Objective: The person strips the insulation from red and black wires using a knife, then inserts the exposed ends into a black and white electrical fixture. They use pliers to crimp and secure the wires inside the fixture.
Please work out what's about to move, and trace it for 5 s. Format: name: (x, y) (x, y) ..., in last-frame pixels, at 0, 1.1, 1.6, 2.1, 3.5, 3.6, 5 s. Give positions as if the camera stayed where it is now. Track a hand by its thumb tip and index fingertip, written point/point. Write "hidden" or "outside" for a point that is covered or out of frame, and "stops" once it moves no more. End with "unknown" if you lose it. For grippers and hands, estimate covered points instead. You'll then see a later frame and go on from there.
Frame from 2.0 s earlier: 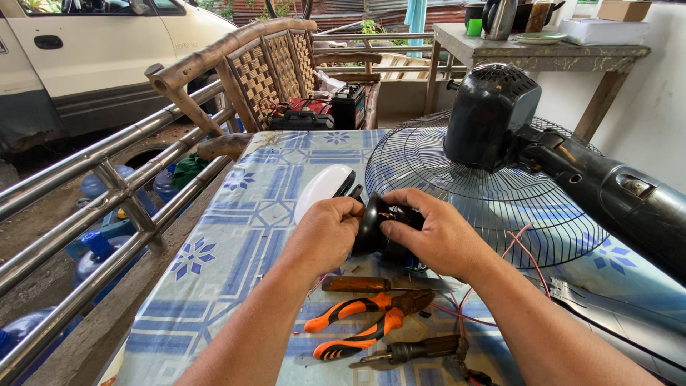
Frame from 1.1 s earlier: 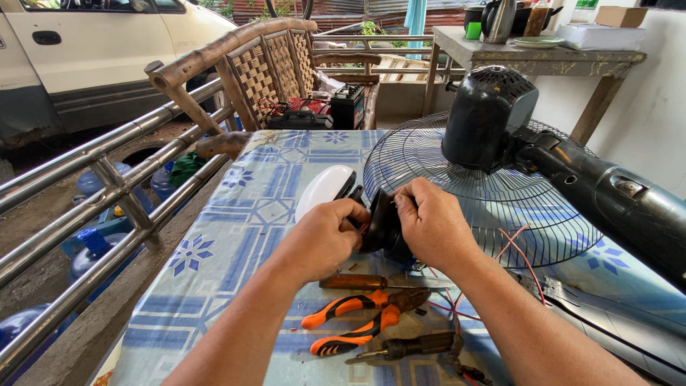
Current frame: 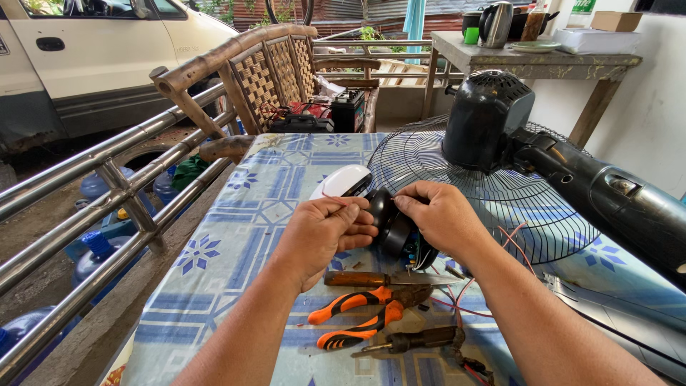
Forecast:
thin red and black wire: (343, 200) (358, 195) (362, 202) (360, 207) (397, 225) (393, 214) (345, 198)
left hand: (355, 206)/(369, 208) (369, 205)/(373, 208) (365, 210)/(376, 214) (370, 216)/(382, 218) (384, 232)/(380, 233) (382, 225)/(377, 230) (322, 175)/(328, 181)
right hand: (398, 200)/(395, 202) (394, 199)/(393, 198) (396, 200)/(395, 186) (380, 249)/(402, 217) (401, 241)/(409, 221) (400, 242)/(409, 220) (401, 214)/(396, 186)

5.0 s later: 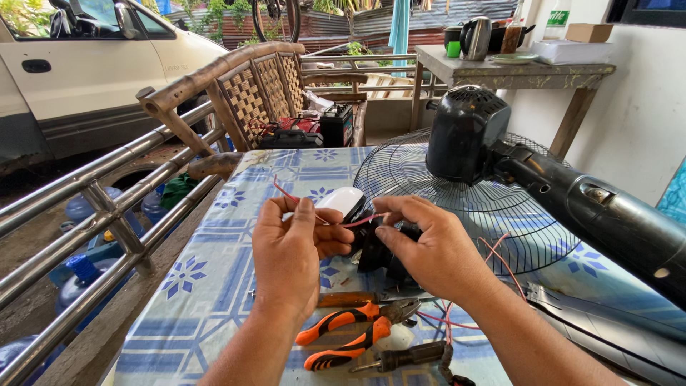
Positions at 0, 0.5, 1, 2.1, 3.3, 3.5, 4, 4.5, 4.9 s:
thin red and black wire: (327, 221) (352, 239) (396, 247) (362, 217) (356, 239) (355, 240) (355, 240) (354, 235) (353, 231)
left hand: (303, 199)/(310, 205) (332, 215)/(337, 220) (396, 264)/(393, 258) (366, 231)/(363, 238) (352, 260)/(358, 259) (350, 264)/(366, 255) (344, 269)/(365, 249) (355, 258)/(369, 246) (351, 260)/(367, 250)
right hand: (382, 234)/(377, 207) (398, 217)/(390, 225) (395, 219)/(400, 240) (383, 258)/(397, 223) (380, 283)/(378, 222) (380, 284)/(375, 225) stops

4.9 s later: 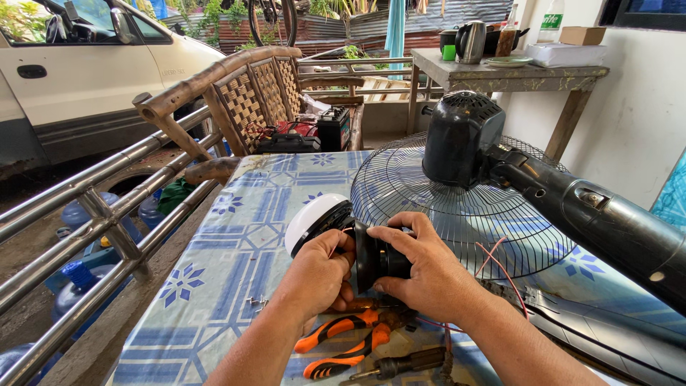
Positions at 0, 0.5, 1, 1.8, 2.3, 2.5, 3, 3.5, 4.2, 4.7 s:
left hand: (347, 263)/(363, 253) (350, 253)/(361, 253) (352, 261)/(365, 257) (353, 262)/(366, 259) (350, 263)/(366, 260) (354, 258)/(367, 256) (355, 263)/(367, 256) (352, 265)/(368, 259) (369, 257)/(375, 263) (368, 257)/(376, 261)
right hand: (377, 290)/(366, 231) (377, 289)/(366, 230) (377, 290)/(364, 231) (378, 290)/(365, 232) (377, 291)/(364, 232) (376, 290)/(364, 233) (376, 261)/(374, 245) (380, 250)/(381, 249) (385, 250)/(386, 251) (378, 256)/(380, 252)

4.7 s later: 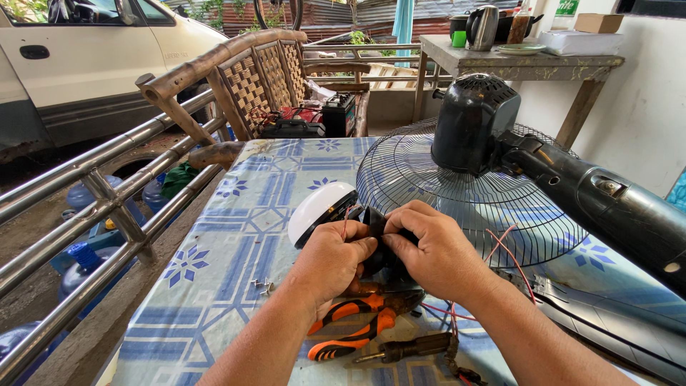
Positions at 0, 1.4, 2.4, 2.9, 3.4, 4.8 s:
black and white light fixture: (364, 226) (364, 223) (359, 222) (358, 222) (365, 237) (362, 240)
thin red and black wire: (347, 219) (353, 217) (351, 210) (357, 215) hidden (353, 260)
left hand: (376, 240)/(383, 245) (366, 238)/(380, 242) (358, 238)/(375, 236) (382, 232)/(382, 234) (362, 276)/(347, 273) (343, 330)/(336, 322)
right hand: (386, 240)/(388, 236) (390, 232)/(394, 227) (391, 227)/(393, 228) (392, 224)/(395, 222) (396, 232)/(388, 227) (394, 230)/(392, 226)

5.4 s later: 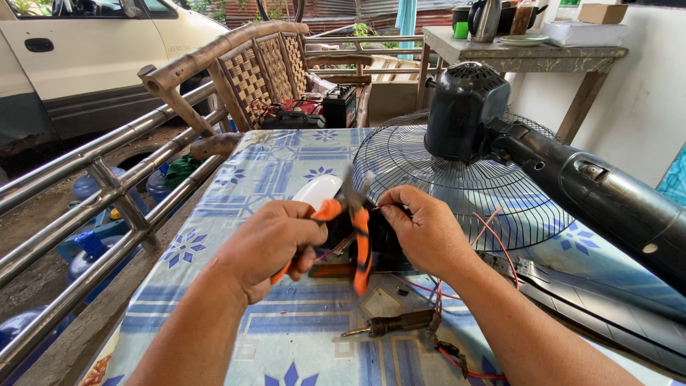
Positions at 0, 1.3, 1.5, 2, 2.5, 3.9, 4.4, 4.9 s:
black and white light fixture: (348, 222) (358, 211) stops
orange and black pliers: (341, 223) (365, 241) (362, 241) (362, 243) (358, 245) (361, 237) (365, 241) (364, 242)
left hand: (327, 233)/(328, 241) (351, 238)/(374, 239) (355, 241)/(380, 242) (356, 240)/(380, 246) (361, 247)/(370, 246) (343, 239)/(380, 236) (351, 238)/(387, 242) (354, 246)/(384, 250)
right hand: (387, 211)/(384, 207) (394, 200)/(392, 202) (393, 199)/(391, 198) (390, 200)/(389, 200) (375, 235)/(382, 177) (383, 243)/(381, 189) (380, 238)/(377, 187) (377, 241)/(375, 187)

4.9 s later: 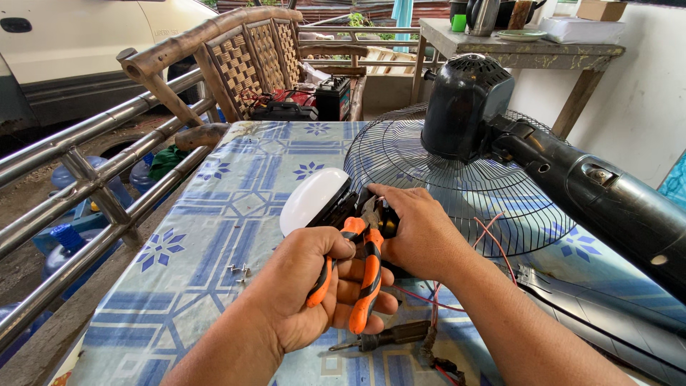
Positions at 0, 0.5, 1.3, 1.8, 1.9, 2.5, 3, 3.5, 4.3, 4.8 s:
orange and black pliers: (358, 246) (359, 248) (346, 250) (347, 252) (350, 254) (350, 251) (356, 249) (358, 249) (347, 245) (350, 258)
left hand: (347, 249)/(379, 253) (361, 250)/(376, 246) (352, 264)/(353, 257) (358, 274)/(358, 261) (359, 278)/(355, 272) (339, 249)/(373, 252) (357, 242)/(372, 254) (370, 279)/(361, 281) (350, 252)/(365, 243) (346, 257)/(371, 260)
right hand: (372, 242)/(370, 185) (370, 243)/(374, 184) (371, 245)/(374, 183) (371, 245)/(376, 183) (375, 243)/(375, 183) (375, 245)/(378, 185) (373, 240)/(379, 183) (374, 240)/(376, 182) (372, 228)/(379, 188) (390, 201)/(390, 197)

